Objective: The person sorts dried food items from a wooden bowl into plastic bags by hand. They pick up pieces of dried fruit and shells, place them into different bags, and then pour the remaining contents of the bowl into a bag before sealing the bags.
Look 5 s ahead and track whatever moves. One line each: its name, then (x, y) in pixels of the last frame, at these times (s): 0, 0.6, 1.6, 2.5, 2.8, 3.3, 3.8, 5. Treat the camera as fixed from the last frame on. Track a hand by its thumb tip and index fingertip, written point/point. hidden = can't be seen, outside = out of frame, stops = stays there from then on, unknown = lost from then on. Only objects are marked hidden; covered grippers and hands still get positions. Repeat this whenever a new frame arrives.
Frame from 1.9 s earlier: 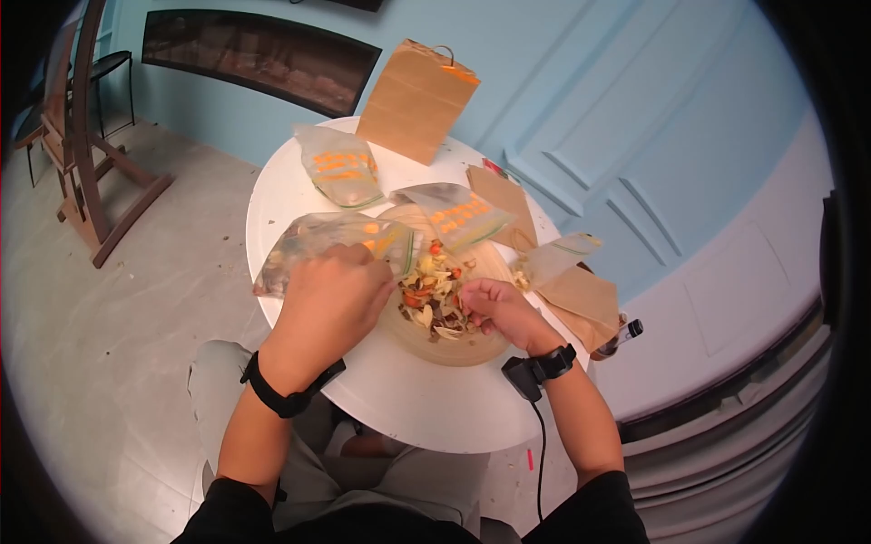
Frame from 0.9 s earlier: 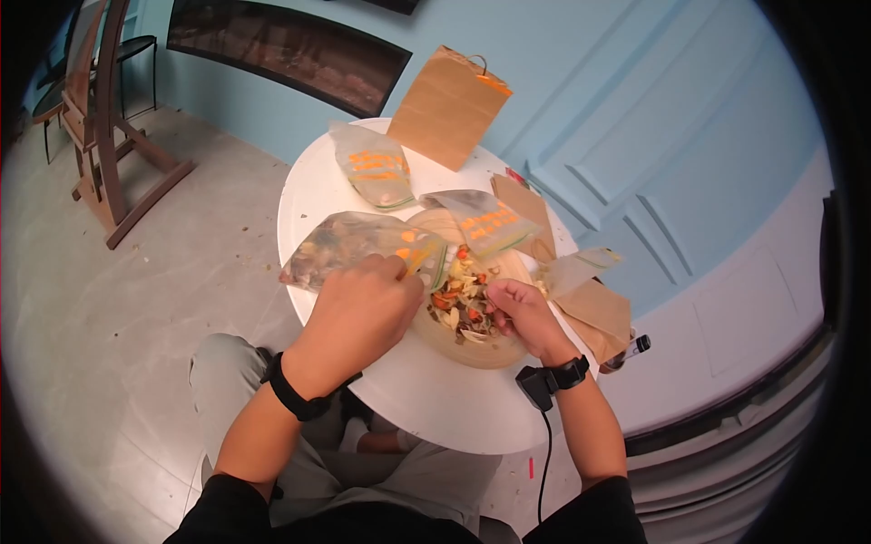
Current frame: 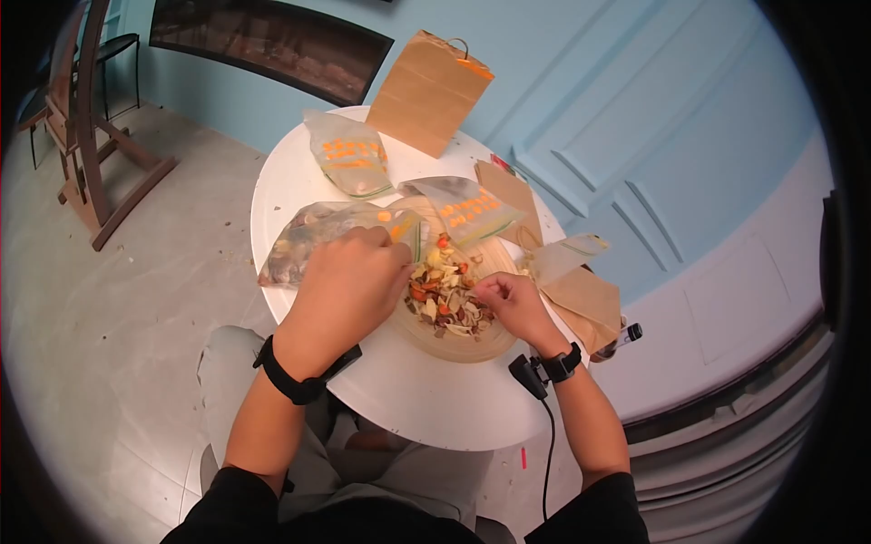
clear zip bag with orange print, holding brown dried pieces: (340, 231) (344, 231) (325, 234) (330, 239) (337, 238) (352, 205) (363, 234) (348, 243)
left hand: (405, 270)/(398, 265) (401, 275)/(392, 272) (370, 279)/(367, 274) (377, 294)/(372, 287) (392, 292)/(386, 287) (369, 228)/(365, 224) (396, 286)/(391, 278) (379, 305)/(373, 295)
right hand: (478, 293)/(477, 290) (477, 293)/(479, 295) (458, 307)/(464, 306) (471, 288)/(469, 287) (452, 255)/(446, 250) (492, 323)/(495, 318) (496, 309)/(495, 301) (477, 306)/(483, 306)

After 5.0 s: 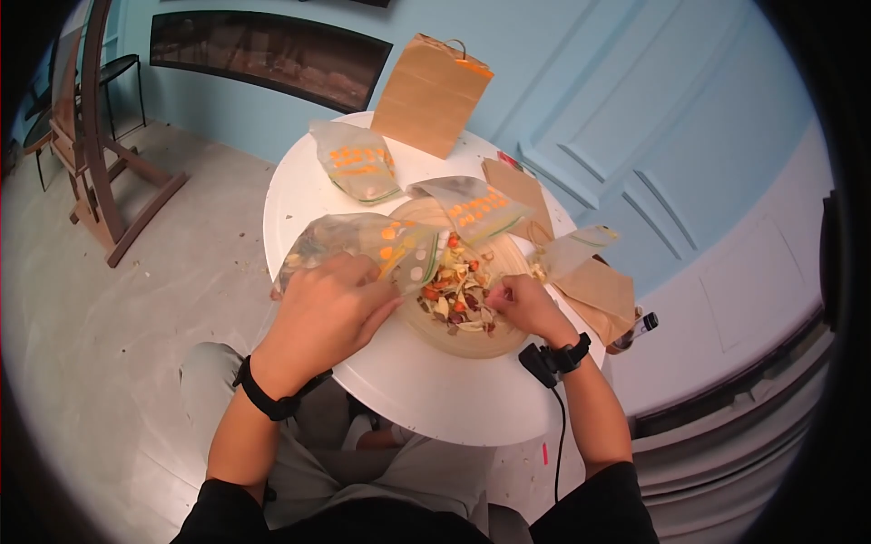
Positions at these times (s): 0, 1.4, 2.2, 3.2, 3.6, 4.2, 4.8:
left hand: (390, 304)/(384, 295) (400, 300)/(391, 293) (393, 293)/(384, 286) (400, 290)/(390, 285) stops
right hand: (489, 302)/(495, 302) (487, 304)/(494, 308) (473, 271)/(473, 266) (458, 271)/(467, 265) (464, 273)/(473, 273) (447, 246)/(442, 249) (502, 282)/(505, 277)

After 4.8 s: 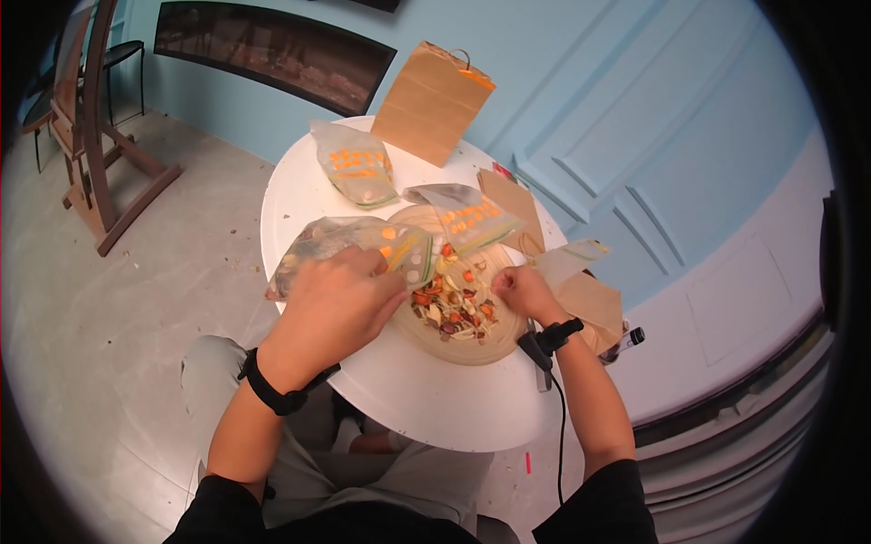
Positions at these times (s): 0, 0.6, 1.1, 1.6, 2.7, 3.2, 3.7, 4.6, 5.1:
left hand: (399, 297)/(390, 290) (400, 296)/(392, 290) (399, 294)/(392, 289) (401, 294)/(392, 288) (405, 295)/(397, 291) (388, 283)/(383, 277) (377, 258)/(372, 252) (368, 255)/(359, 257) (359, 263)/(354, 259)
right hand: (494, 291)/(497, 287) (455, 284)/(459, 276) (477, 295)/(482, 283) (454, 305)/(459, 296) (443, 256)/(435, 258) (449, 297)/(454, 291) (467, 283)/(472, 281) (479, 293)/(478, 288) (474, 309)/(479, 289)

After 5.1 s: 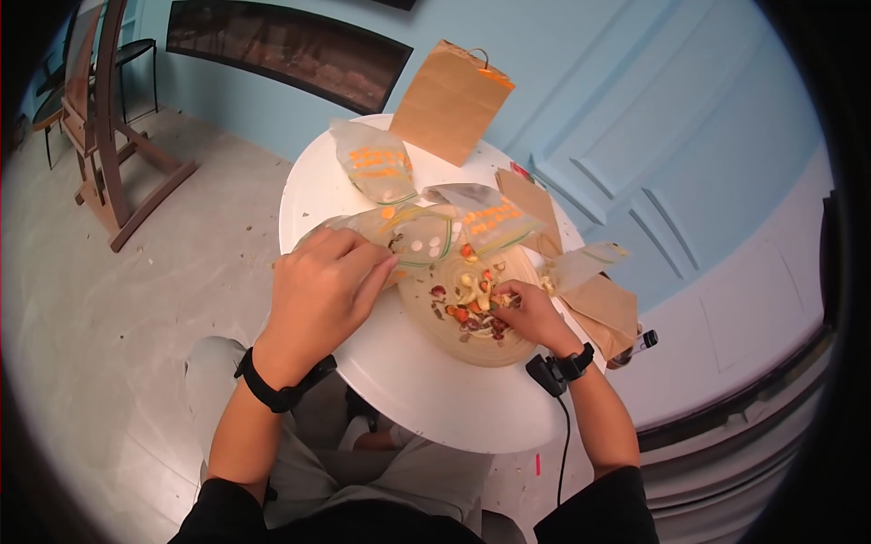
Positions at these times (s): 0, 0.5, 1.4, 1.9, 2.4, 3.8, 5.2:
right hand: (493, 310)/(498, 290) (511, 282)/(502, 267) (517, 300)/(509, 283) (490, 326)/(493, 321) (484, 328)/(482, 319) (473, 321)/(473, 319) (474, 327)/(472, 315)

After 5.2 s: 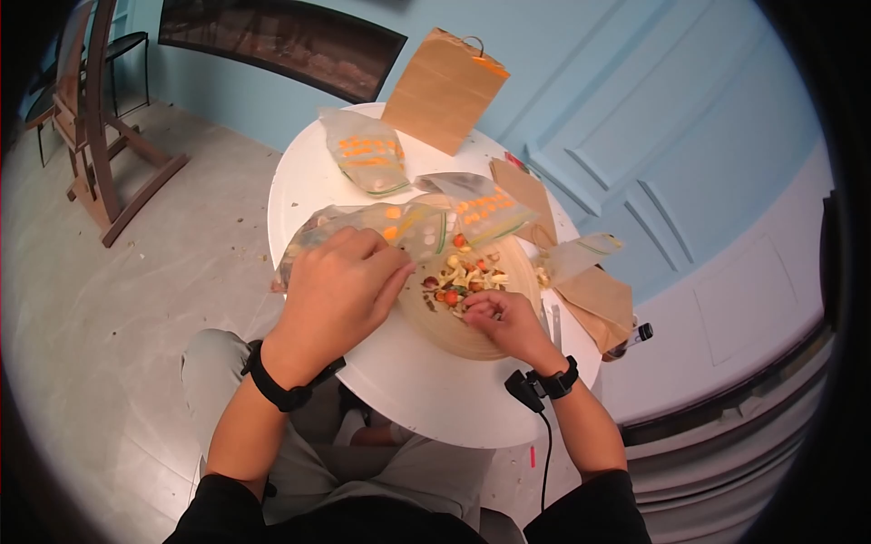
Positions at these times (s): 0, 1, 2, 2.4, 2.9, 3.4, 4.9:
clear zip bag with orange print, holding brown dried pieces: (361, 230) hidden (359, 229) (360, 232) (361, 232) (354, 241) (400, 224)
right hand: (468, 319)/(465, 307) (464, 323)/(468, 322) (461, 303)/(463, 300) (461, 298)/(462, 292) (439, 307)/(440, 303) (460, 264)/(456, 261) (509, 293)/(504, 285)

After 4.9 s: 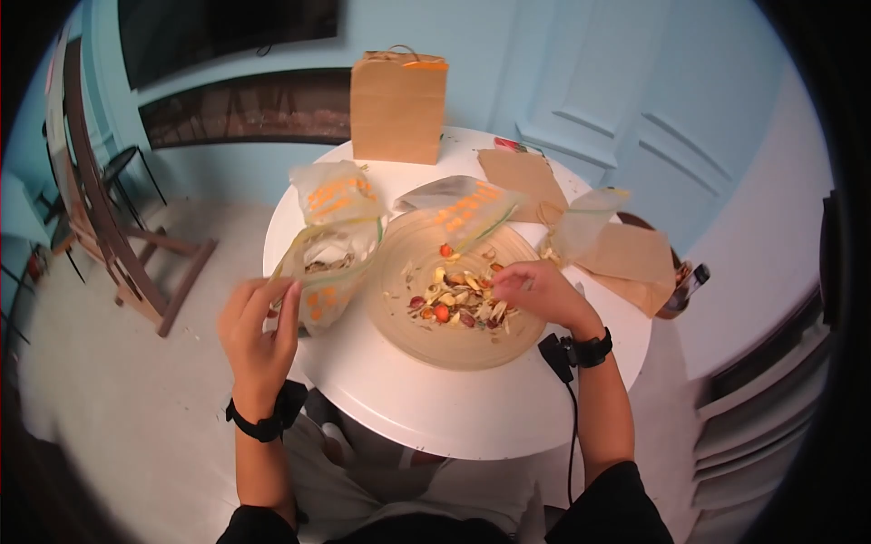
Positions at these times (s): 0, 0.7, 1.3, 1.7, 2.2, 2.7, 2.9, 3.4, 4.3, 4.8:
clear zip bag with orange print, holding brown dried pieces: (328, 268) (372, 297) (354, 304) (331, 262) (340, 245) (362, 270) (377, 273) (394, 277) (386, 290) (386, 291)
left hand: (293, 286)/(290, 284) (365, 353)/(364, 346) (363, 353)/(361, 349) (289, 254)/(281, 254) (302, 201)/(290, 204) (332, 279)/(317, 273) (353, 299)/(348, 289) (367, 320)/(373, 308) (380, 355)/(383, 343) (378, 355)/(380, 347)
right hand: (496, 292)/(493, 284) (502, 284)/(489, 285) (413, 296)/(407, 285) (509, 258)/(504, 257) (515, 260)/(510, 263) (503, 286)/(502, 282) (510, 276)/(507, 273) (493, 302)/(496, 298) (481, 314)/(477, 313) (484, 311)/(484, 305)

